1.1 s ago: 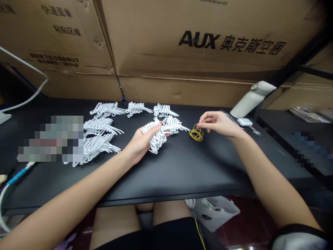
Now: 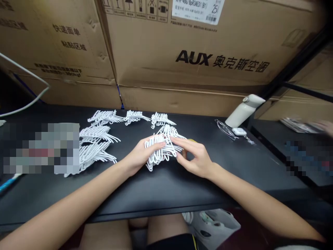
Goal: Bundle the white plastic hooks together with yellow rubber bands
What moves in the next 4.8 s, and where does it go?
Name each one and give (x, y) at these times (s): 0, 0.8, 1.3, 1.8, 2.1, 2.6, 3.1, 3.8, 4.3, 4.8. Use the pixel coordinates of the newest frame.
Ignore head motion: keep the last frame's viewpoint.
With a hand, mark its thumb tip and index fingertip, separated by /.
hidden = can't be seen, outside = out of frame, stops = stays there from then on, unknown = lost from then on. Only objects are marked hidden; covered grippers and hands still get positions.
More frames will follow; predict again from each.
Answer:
bundle of white plastic hooks: (159, 150) (159, 152) (159, 153) (157, 153) (158, 156) (153, 150) (156, 151) (160, 155) (162, 157) (159, 156)
yellow rubber band: hidden hidden hidden (178, 143) (173, 151) (188, 141) (179, 146) (173, 146) (176, 145) (173, 147)
left hand: (168, 142)/(170, 138) (170, 145)/(169, 133) (172, 149)/(170, 136) (170, 148)/(169, 136) (173, 154)/(170, 140) (166, 141)/(164, 133) (169, 144)/(167, 134) (174, 154)/(171, 140) (169, 147)/(171, 137) (164, 136)/(170, 140)
right hand: (177, 154)/(169, 141) (172, 161)/(167, 141) (177, 160)/(169, 142) (172, 160)/(170, 148) (174, 159)/(169, 157) (185, 149)/(191, 138) (175, 159)/(172, 143) (173, 159)/(166, 155) (175, 157)/(170, 154) (173, 160)/(167, 158)

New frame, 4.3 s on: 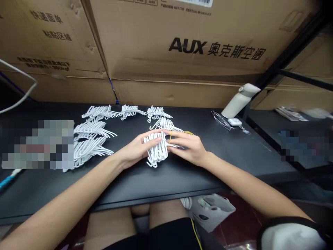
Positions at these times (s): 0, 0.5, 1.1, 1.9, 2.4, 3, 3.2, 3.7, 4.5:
bundle of white plastic hooks: (157, 149) (155, 148) (155, 149) (153, 148) (153, 148) (142, 136) (144, 138) (145, 139) (150, 146)
yellow rubber band: (171, 137) (167, 138) (168, 138) (173, 140) (162, 145) (160, 140) (160, 140) (158, 145) (165, 148)
left hand: (164, 139)/(167, 130) (159, 128)/(165, 133) (165, 147)/(167, 135) (166, 141)/(166, 134) (164, 138)/(164, 132) (151, 124)/(146, 120) (156, 127)/(151, 121) (153, 126)/(150, 122) (161, 136)/(158, 128)
right hand: (170, 148)/(165, 145) (168, 151)/(162, 150) (168, 150)/(163, 148) (169, 151)/(167, 136) (161, 153)/(166, 150) (164, 143)/(160, 140) (162, 149)/(159, 145) (165, 157)/(160, 160) (180, 145)/(178, 142)

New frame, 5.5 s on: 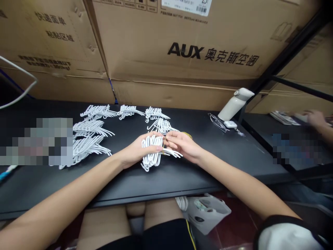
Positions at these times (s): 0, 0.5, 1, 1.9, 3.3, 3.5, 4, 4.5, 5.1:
bundle of white plastic hooks: (153, 151) (156, 155) (157, 150) (160, 147) (164, 146) (164, 146) (163, 146) stops
yellow rubber band: (164, 142) (171, 143) (169, 143) (152, 148) hidden hidden hidden hidden hidden
left hand: (165, 148)/(164, 140) (168, 158)/(166, 144) (167, 157)/(167, 138) (166, 160)/(163, 142) (167, 158)/(168, 139) (167, 158)/(169, 139) (166, 158)/(168, 138) (165, 158)/(169, 142) (165, 155)/(166, 144)
right hand: (166, 136)/(168, 141) (175, 130)/(174, 127) (170, 140)/(171, 136) (153, 155)/(150, 148) (158, 152)/(157, 141) (158, 152)/(157, 142) (157, 153)/(155, 142) (157, 154)/(155, 143) (164, 154)/(160, 135)

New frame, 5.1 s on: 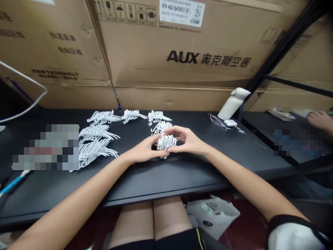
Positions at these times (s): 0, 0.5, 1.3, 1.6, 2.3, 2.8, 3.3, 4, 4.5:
bundle of white plastic hooks: (166, 144) (163, 139) (160, 139) (161, 140) (161, 136) (172, 144) (167, 137) (165, 138) (164, 138)
left hand: (170, 153)/(170, 143) (169, 143)/(171, 133) (166, 142)/(167, 136) (167, 139)/(167, 139) (163, 133)/(164, 130) (167, 151)/(177, 149) (155, 140)/(169, 141) (164, 148)/(169, 132) (168, 146)/(167, 131)
right hand: (169, 152)/(164, 135) (171, 144)/(169, 131) (171, 141)/(170, 143) (170, 144)/(167, 143) (171, 138)/(168, 136) (173, 129)/(173, 129) (173, 134)/(177, 134) (170, 146)/(174, 144) (169, 145)/(170, 144)

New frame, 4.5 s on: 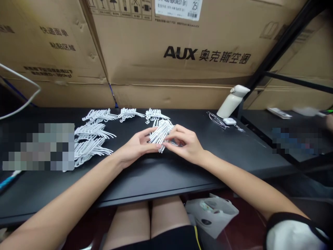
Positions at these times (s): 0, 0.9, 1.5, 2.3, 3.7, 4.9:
bundle of white plastic hooks: (160, 137) (159, 137) (160, 139) (167, 142) (165, 143) (160, 131)
left hand: (164, 146)/(164, 130) (165, 147)/(159, 132) (166, 148)/(161, 134) (168, 147)/(170, 136) (168, 146)/(165, 135) (156, 135)/(158, 126)
right hand: (166, 145)/(166, 143) (166, 143)/(167, 145) (165, 145)/(166, 148) (166, 142)/(168, 144) (168, 139)/(168, 142) (166, 138)/(168, 133)

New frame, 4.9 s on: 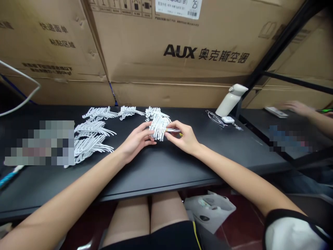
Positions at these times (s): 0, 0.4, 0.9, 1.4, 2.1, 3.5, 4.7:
bundle of white plastic hooks: (160, 128) (158, 131) (158, 134) (158, 133) (160, 134) (159, 134) (158, 137)
left hand: (156, 132)/(157, 123) (163, 137)/(157, 130) (165, 143)/(158, 131) (165, 142)/(152, 133) (166, 143)/(153, 133) (164, 141)/(155, 132) (167, 147)/(154, 133)
right hand: (166, 135)/(167, 130) (166, 135)/(165, 134) (167, 136)/(166, 137) (168, 134)/(167, 137) (168, 134)/(169, 136) (168, 133)/(167, 135) (163, 140)/(163, 141)

